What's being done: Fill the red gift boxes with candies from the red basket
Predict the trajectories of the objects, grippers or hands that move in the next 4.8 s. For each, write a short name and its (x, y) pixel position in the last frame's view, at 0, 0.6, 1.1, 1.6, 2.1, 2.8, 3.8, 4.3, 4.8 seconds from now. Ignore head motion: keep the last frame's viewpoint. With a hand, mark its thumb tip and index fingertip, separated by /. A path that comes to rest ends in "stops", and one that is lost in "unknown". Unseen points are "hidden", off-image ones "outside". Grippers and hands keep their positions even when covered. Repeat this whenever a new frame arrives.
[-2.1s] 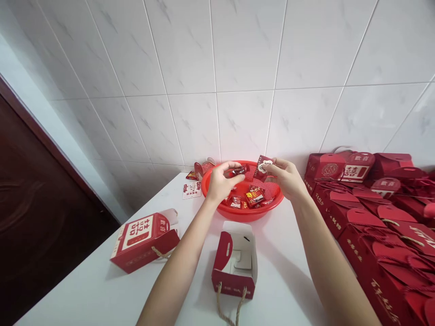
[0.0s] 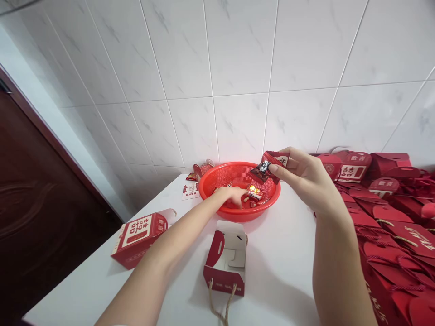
red and white candy packet: (277, 160) (278, 162) (280, 163) (267, 180) (255, 194) (225, 262) (225, 262) (225, 262) hidden
dark wrapped candy: (262, 170) (261, 172) (262, 173) (258, 184) (253, 201) hidden hidden hidden hidden
right hand: (268, 164)/(266, 161) (268, 165)/(266, 163) (268, 167)/(266, 163) (261, 180)/(260, 173) (257, 197)/(254, 187) (247, 220)/(245, 224) (253, 260)/(237, 233) (249, 258)/(238, 235) (253, 264)/(245, 242)

